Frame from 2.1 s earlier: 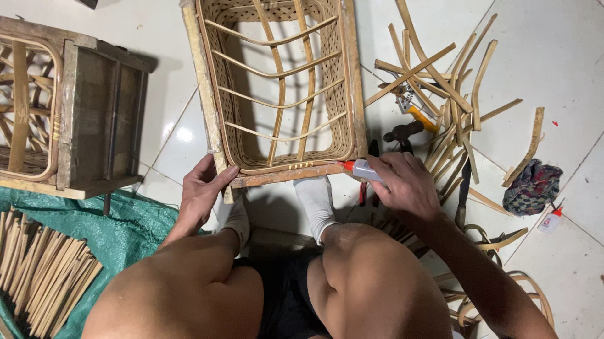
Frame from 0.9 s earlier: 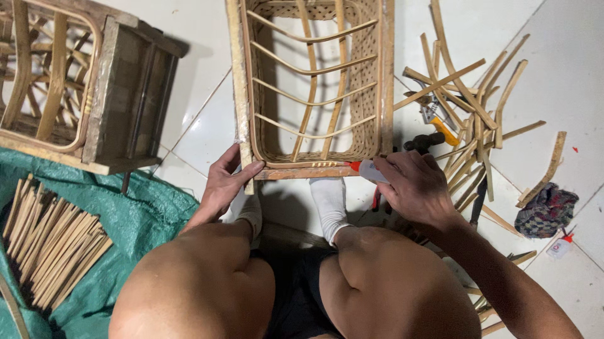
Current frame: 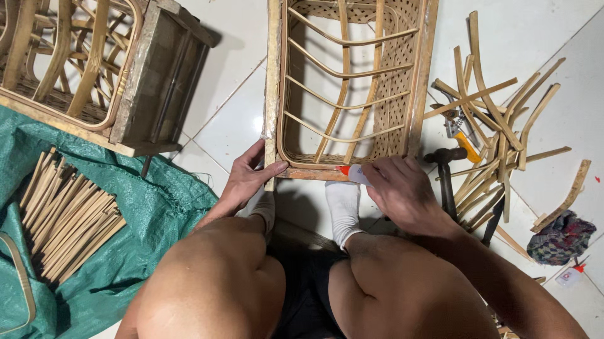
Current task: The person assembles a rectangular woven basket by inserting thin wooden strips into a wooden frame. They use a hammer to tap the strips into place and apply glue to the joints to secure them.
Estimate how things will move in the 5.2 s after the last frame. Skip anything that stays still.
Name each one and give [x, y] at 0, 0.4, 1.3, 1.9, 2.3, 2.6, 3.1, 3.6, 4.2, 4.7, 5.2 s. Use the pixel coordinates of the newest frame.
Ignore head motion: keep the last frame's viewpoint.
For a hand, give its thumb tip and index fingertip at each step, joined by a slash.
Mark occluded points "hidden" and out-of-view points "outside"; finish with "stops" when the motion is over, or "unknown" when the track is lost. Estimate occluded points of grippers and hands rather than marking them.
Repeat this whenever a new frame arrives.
small glue bottle with red nozzle: [357, 173] [340, 175] [325, 173] [293, 118] [283, 122] [284, 104] [293, 73] [290, 58] [300, 10] outside outside
left hand: [284, 166]/[269, 138] [281, 167]/[269, 139] [279, 167]/[267, 139] [275, 162]/[270, 141] [275, 160]/[271, 140] [276, 160]/[272, 141] [274, 142]/[273, 130] stops
right hand: [370, 191]/[366, 168] [352, 192]/[349, 169] [339, 188]/[332, 166] [313, 114]/[290, 102] [294, 112]/[277, 106] [297, 88]/[277, 81] [313, 53]/[290, 54] [302, 40]/[283, 36] outside outside outside

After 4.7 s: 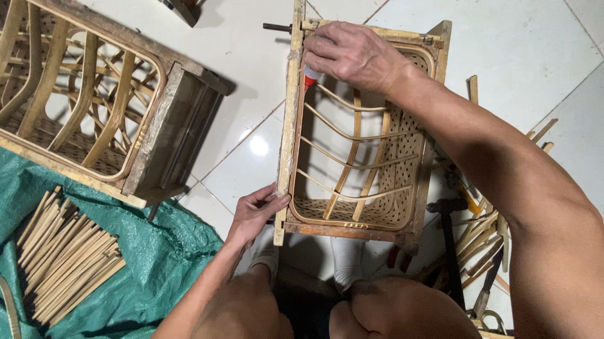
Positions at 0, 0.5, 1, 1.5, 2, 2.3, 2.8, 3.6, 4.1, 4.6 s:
small glue bottle with red nozzle: [312, 73] [324, 33] [316, 33] [341, 4] [346, 8] [385, 36] [378, 33] [392, 38] [445, 46] [478, 81]
right hand: [323, 54]/[307, 52] [336, 14]/[320, 12] [329, 11]/[314, 9] outside outside [394, 45]/[394, 25] [393, 45]/[391, 19] [408, 43]/[405, 25] [455, 56]/[458, 33] [465, 96]/[468, 86]

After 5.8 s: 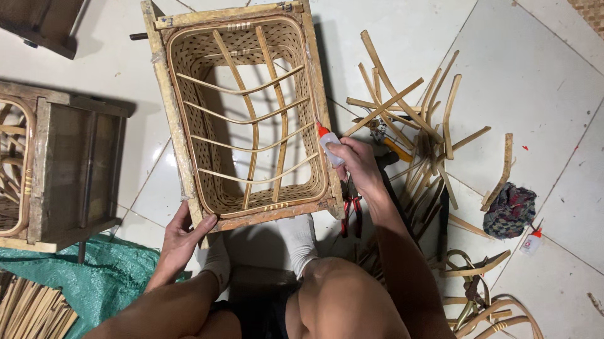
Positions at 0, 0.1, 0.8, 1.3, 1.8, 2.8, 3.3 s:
small glue bottle with red nozzle: [330, 145] [331, 145] [336, 186] [349, 189] [328, 113] [326, 96] [321, 205]
right hand: [333, 146]/[333, 157] [334, 146]/[333, 156] [339, 188]/[335, 193] [352, 195]/[346, 193] [331, 111]/[329, 125] [328, 99]/[324, 108] [324, 213]/[322, 192]

